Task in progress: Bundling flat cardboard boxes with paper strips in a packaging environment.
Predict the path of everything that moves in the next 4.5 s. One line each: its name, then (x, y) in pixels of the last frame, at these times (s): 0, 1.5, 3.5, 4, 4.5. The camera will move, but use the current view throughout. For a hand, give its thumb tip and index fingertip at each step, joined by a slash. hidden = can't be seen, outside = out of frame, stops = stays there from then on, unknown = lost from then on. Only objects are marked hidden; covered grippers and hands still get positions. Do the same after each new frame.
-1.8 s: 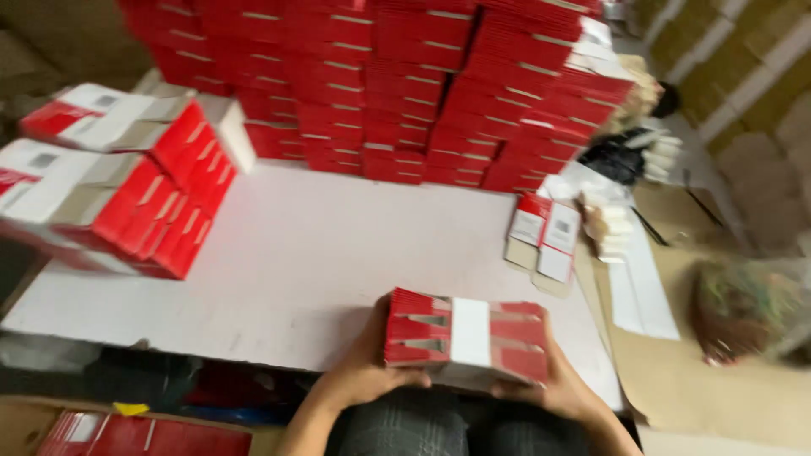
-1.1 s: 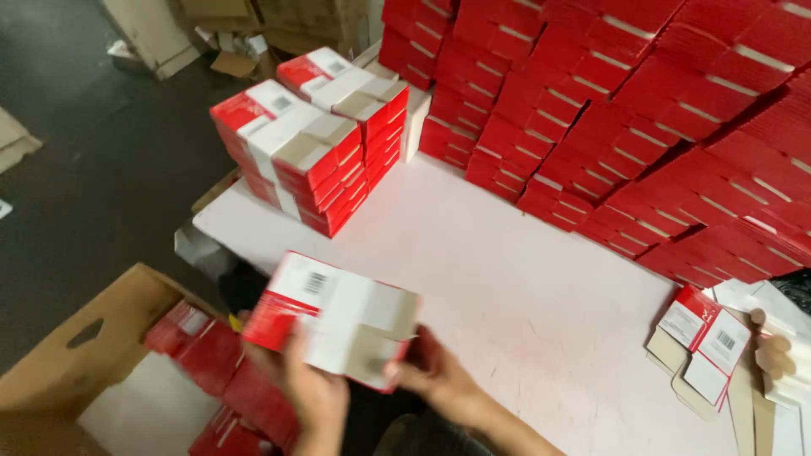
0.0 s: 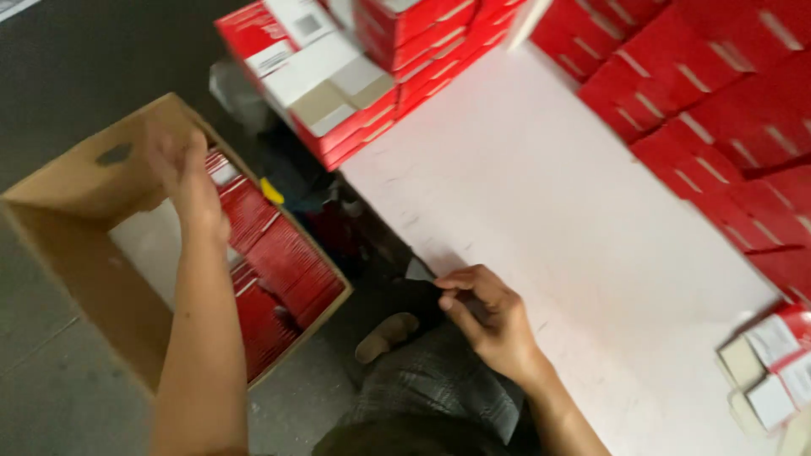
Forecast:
right hand: (446, 302)/(440, 284) (430, 316)/(434, 306) (431, 319)/(435, 305) (438, 331)/(442, 312) outside/(610, 400)

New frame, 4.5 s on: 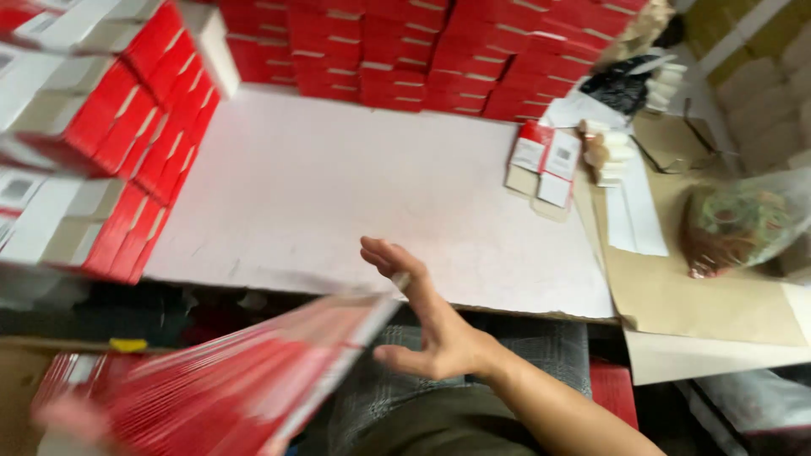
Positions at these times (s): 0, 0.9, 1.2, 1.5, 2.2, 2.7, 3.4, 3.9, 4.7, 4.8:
large fanned stack of flat red cartons: (234, 374) (514, 245) (517, 257) (492, 255) (525, 233) (518, 239) (516, 254) (503, 256) stops
left hand: outside/(188, 426) (505, 328)/(460, 186) (494, 333)/(469, 194) (489, 281)/(448, 206) (501, 265)/(489, 225) (518, 305)/(457, 188) (504, 308)/(470, 196) (481, 279)/(456, 178) (482, 301)/(468, 200) (481, 301)/(467, 201)
right hand: (379, 353)/(383, 247) (549, 280)/(579, 232) (549, 282)/(577, 240) (562, 282)/(652, 182) (448, 254)/(460, 215) (583, 242)/(584, 216) (592, 250)/(572, 244) (597, 270)/(560, 276) (504, 200)/(487, 197) (498, 207)/(486, 204)

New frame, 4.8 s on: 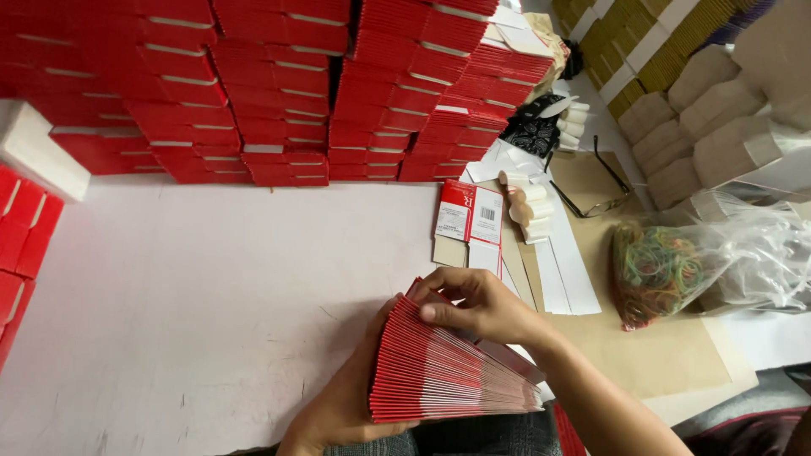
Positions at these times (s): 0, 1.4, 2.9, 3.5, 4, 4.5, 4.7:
large fanned stack of flat red cartons: (441, 370) (441, 370) hidden hidden (431, 369) (447, 386) (448, 394)
small batch of flat red cartons: hidden hidden (348, 222) (214, 245) (217, 258) stops
left hand: (422, 427)/(393, 299) outside/(390, 407) unknown
right hand: (426, 308)/(414, 300) (421, 308)/(404, 292) (308, 267)/(296, 246) (218, 247)/(165, 247) (553, 382)/(501, 355) (528, 382)/(500, 374) (481, 347)/(468, 341)

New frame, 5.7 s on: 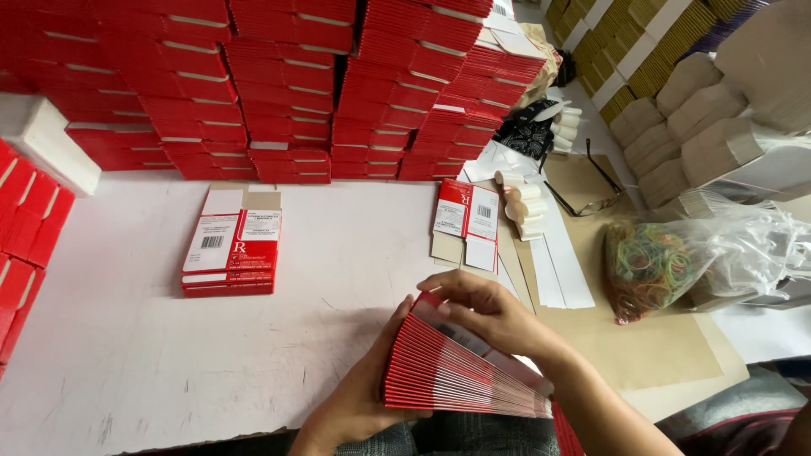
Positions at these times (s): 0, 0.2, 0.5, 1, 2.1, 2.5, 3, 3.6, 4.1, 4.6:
large fanned stack of flat red cartons: (456, 367) (455, 371) (454, 371) (456, 372) (461, 377) (434, 380) (456, 385) (480, 371) stops
small batch of flat red cartons: hidden hidden hidden hidden (394, 221) (245, 224) stops
left hand: (439, 418)/(406, 295) (438, 419)/(408, 294) (436, 418)/(404, 299) (437, 421)/(404, 300) (436, 411)/(418, 333) (430, 412)/(416, 319) (432, 413)/(416, 316) (457, 422)/(434, 301) stops
right hand: (440, 313)/(426, 302) (432, 321)/(422, 309) (431, 318)/(415, 299) (427, 322)/(411, 307) (395, 191)/(379, 153) (263, 182)/(281, 168) (406, 303)/(425, 319) (477, 328)/(457, 319) (465, 346)/(462, 328) (456, 365)/(449, 325)

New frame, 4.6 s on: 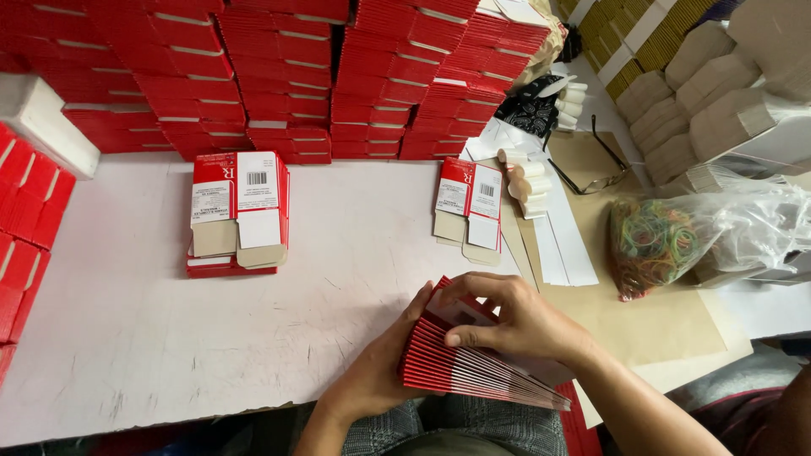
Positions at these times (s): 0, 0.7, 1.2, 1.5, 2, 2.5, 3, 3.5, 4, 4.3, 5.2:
large fanned stack of flat red cartons: (471, 355) (469, 355) (467, 357) (475, 357) (471, 365) (435, 369) (462, 371) (480, 356) (482, 359) (480, 359) (462, 353)
small batch of flat red cartons: hidden hidden hidden hidden (425, 200) (239, 200) stops
left hand: (450, 394)/(425, 278) (446, 398)/(428, 288) (446, 396)/(419, 278) (445, 389)/(426, 288) (443, 379)/(423, 328) (432, 385)/(414, 344) (436, 381)/(418, 337) (449, 378)/(430, 286) (448, 377)/(428, 282) (449, 376)/(426, 281) (455, 376)/(422, 279)
right hand: (447, 342)/(441, 304) (441, 352)/(429, 312) (439, 355)/(423, 321) (457, 325)/(427, 279) (374, 230)/(365, 223) (169, 266)/(168, 269) (387, 300)/(388, 296) (458, 335)/(438, 325) (453, 342)/(432, 329) (448, 363)/(431, 339) (448, 354)/(421, 341)

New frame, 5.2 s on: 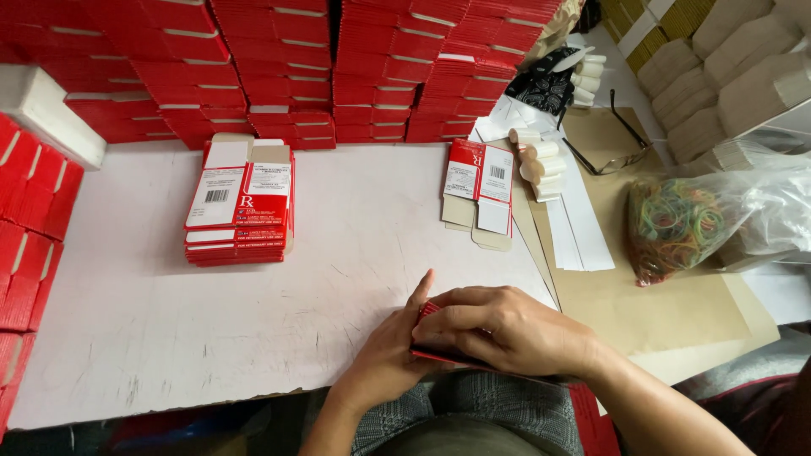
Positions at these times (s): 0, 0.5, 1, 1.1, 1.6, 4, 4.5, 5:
large fanned stack of flat red cartons: (463, 345) (428, 327) (426, 292) (432, 291) (436, 308) (232, 153) stops
single flat red and white carton: (478, 189) (478, 189) (473, 188) (473, 180) (440, 303) hidden hidden hidden
handful of flat red cartons: hidden hidden hidden hidden hidden outside outside (313, 417)
left hand: (457, 368)/(424, 269) (450, 346)/(435, 314) (414, 315)/(384, 276) (418, 319)/(390, 279) (405, 348)/(395, 295) outside outside (312, 455)/(254, 408)
right hand: (446, 346)/(418, 333) (440, 352)/(403, 285) (474, 184)/(499, 137) (482, 170)/(498, 134) (446, 375)/(403, 340) (396, 149)/(387, 160) (401, 185)/(392, 176) (398, 377)/(399, 318)

